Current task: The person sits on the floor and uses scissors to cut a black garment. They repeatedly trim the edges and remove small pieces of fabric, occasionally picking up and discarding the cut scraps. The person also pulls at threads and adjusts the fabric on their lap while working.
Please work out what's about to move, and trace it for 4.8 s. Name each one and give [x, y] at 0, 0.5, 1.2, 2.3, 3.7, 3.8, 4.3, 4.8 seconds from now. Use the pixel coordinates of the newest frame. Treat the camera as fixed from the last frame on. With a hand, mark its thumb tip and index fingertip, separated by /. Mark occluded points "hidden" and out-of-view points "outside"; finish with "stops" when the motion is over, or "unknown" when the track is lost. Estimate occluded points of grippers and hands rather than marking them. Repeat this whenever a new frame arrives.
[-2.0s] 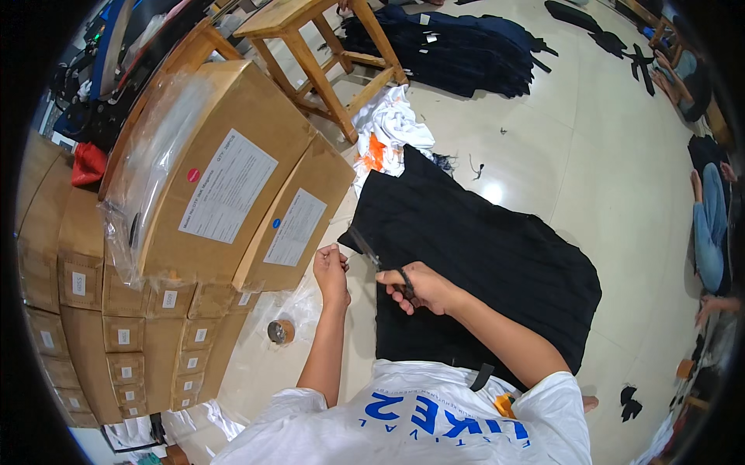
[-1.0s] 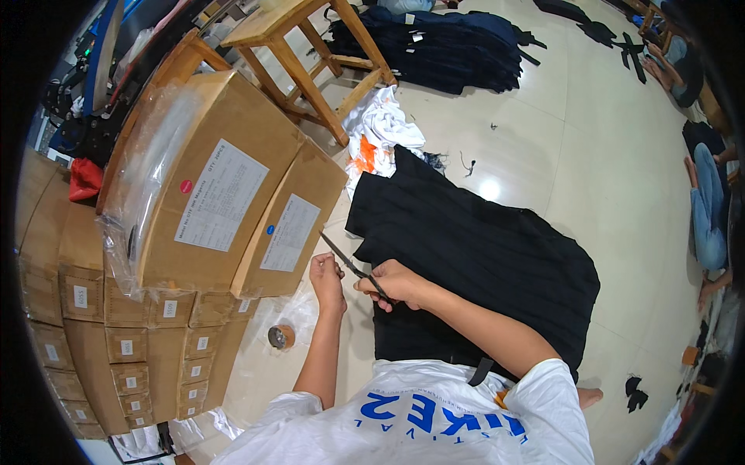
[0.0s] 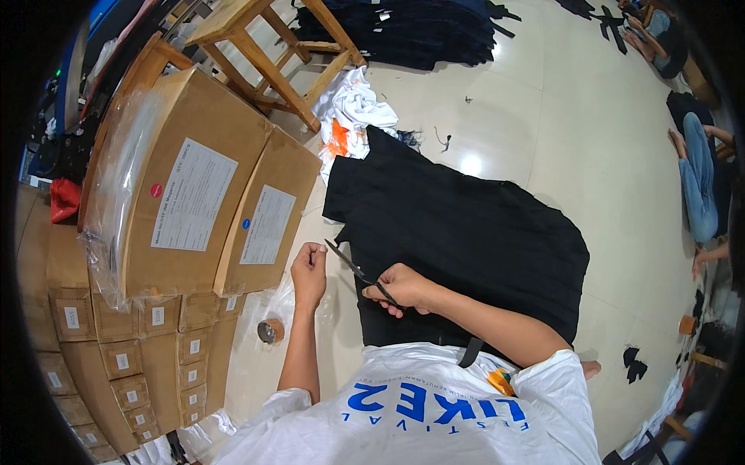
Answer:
black-handled scissors: [362, 276] [570, 212] [594, 312] [588, 314] [595, 317] stops
black garment: [456, 238] [460, 249] [460, 249] [460, 249] [457, 237] [453, 237] [443, 230] [517, 161]
left hand: [323, 247]/[324, 256] [326, 225]/[330, 227] [523, 254]/[525, 247] [537, 276]/[538, 270] [367, 189]/[355, 182] [366, 185]/[355, 182] [350, 131]/[340, 124] outside
right hand: [364, 292]/[383, 300] [557, 234]/[561, 245] [584, 317]/[586, 325] [571, 328]/[580, 330] [584, 268]/[589, 275] [569, 236]/[569, 242] [554, 225]/[561, 226] [671, 275]/[666, 252]

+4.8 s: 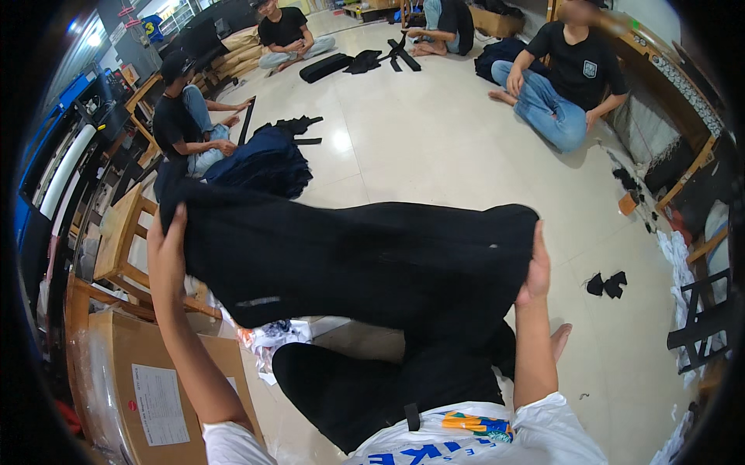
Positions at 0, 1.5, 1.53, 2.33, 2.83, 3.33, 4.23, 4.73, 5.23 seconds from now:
black garment: [355, 258] [399, 262] [398, 262] [407, 275] [417, 273] [400, 268] [414, 280] [399, 269] [404, 261]
left hand: [181, 202]/[187, 196] [308, 288]/[289, 272] [307, 293]/[289, 275] [385, 341]/[391, 332] [361, 330]/[363, 329] [282, 308]/[286, 311] [211, 294]/[208, 279] [230, 328]/[230, 330] [386, 304]/[426, 303]
right hand: [538, 223]/[516, 214] [439, 330]/[446, 303] [441, 331]/[449, 304] [450, 328]/[459, 305] [448, 339]/[465, 319] [450, 326]/[450, 303] [491, 326]/[496, 321] [487, 286]/[495, 273] [439, 324]/[447, 302]

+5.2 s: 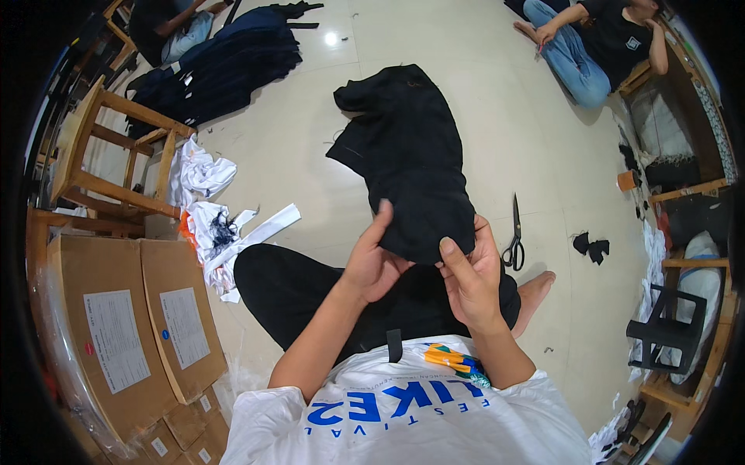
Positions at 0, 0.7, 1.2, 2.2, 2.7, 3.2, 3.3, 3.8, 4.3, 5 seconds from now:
black garment: [410, 157] [419, 161] [431, 166] [424, 179] stops
left hand: [381, 205]/[427, 212] [347, 229]/[368, 204] [379, 233]/[391, 217] [395, 232]/[417, 233] [393, 222]/[405, 217] [419, 245]/[420, 237] [418, 244]/[417, 236] [429, 256]/[421, 235] [429, 256]/[421, 237] [434, 260]/[421, 235]
right hand: [446, 240]/[457, 215] [487, 164]/[481, 153] [513, 171]/[509, 162] [440, 259]/[438, 262] [452, 254]/[446, 256] [440, 270]/[441, 263] [441, 268]/[443, 261] [437, 268]/[444, 256] [449, 266]/[452, 253] [511, 252]/[517, 251]

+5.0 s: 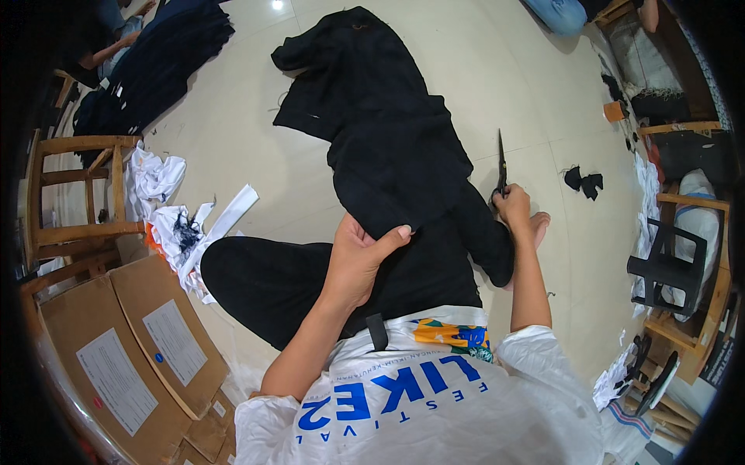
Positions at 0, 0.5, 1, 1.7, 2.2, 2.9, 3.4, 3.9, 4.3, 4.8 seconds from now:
black-handled scissors: [502, 174] [488, 254] [451, 290] [449, 286] [448, 284] [471, 273] [513, 179] [507, 180] [503, 185] [503, 185]
left hand: [407, 225]/[389, 196] [389, 212]/[388, 198] [393, 214]/[393, 202] [394, 214]/[392, 201] [397, 213]/[396, 201] [399, 213]/[396, 199] [404, 220]/[394, 195] [404, 221]/[399, 201] [394, 215]/[395, 206] [388, 221]/[390, 213]
right hand: [497, 194]/[504, 192] [481, 298]/[490, 294] [450, 331]/[472, 327] [454, 325]/[469, 324] [456, 322]/[470, 323] [476, 307]/[487, 307] [506, 195]/[520, 204] [498, 197]/[513, 200] [489, 193]/[494, 202] [417, 207]/[421, 225]

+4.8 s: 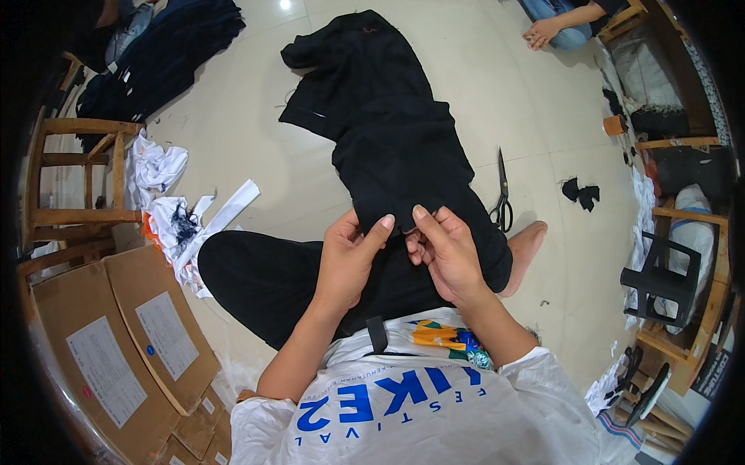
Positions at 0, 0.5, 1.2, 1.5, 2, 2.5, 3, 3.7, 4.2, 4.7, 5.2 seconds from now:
left hand: [393, 220]/[395, 213] [403, 217]/[404, 202] [335, 188]/[350, 159] [367, 202]/[360, 170] [390, 216]/[379, 186] [398, 230]/[382, 192] [398, 227]/[384, 194] [399, 238]/[382, 195] [400, 240]/[384, 193] [401, 240]/[385, 198] [405, 242]/[388, 204]
right hand: [421, 209]/[424, 226] [430, 187]/[440, 207] [424, 163]/[434, 191] [403, 173]/[414, 199] [413, 193]/[406, 204] [416, 230]/[420, 233] [421, 229]/[419, 230] [420, 236]/[416, 236] stops

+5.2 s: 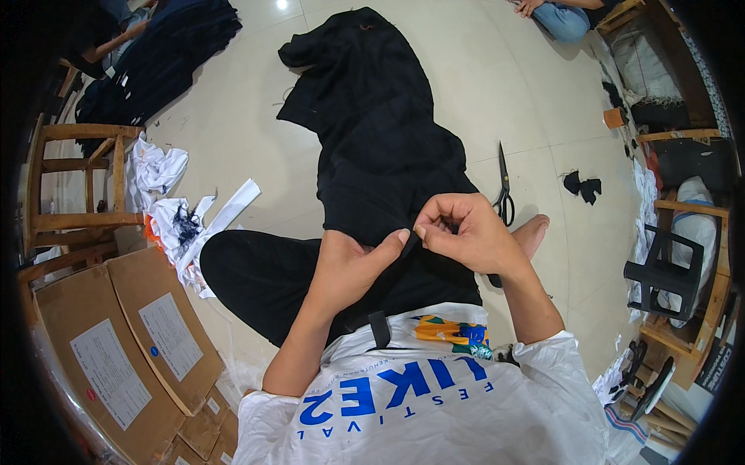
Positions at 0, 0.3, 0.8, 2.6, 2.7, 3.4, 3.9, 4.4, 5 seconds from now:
left hand: [405, 238]/[387, 199] [401, 231]/[389, 201] [402, 241]/[385, 200] [398, 242]/[388, 203] [398, 240]/[389, 204] [401, 240]/[396, 214] [403, 240]/[394, 207] [398, 223]/[386, 198] [376, 209]/[375, 194]
right hand: [423, 234]/[420, 235] [427, 232]/[425, 231] [421, 242]/[417, 241] [406, 233]/[410, 235] [408, 232]/[409, 232] [414, 230]/[412, 231] [415, 231]/[415, 233] [414, 234]/[419, 239] [438, 246]/[437, 250]

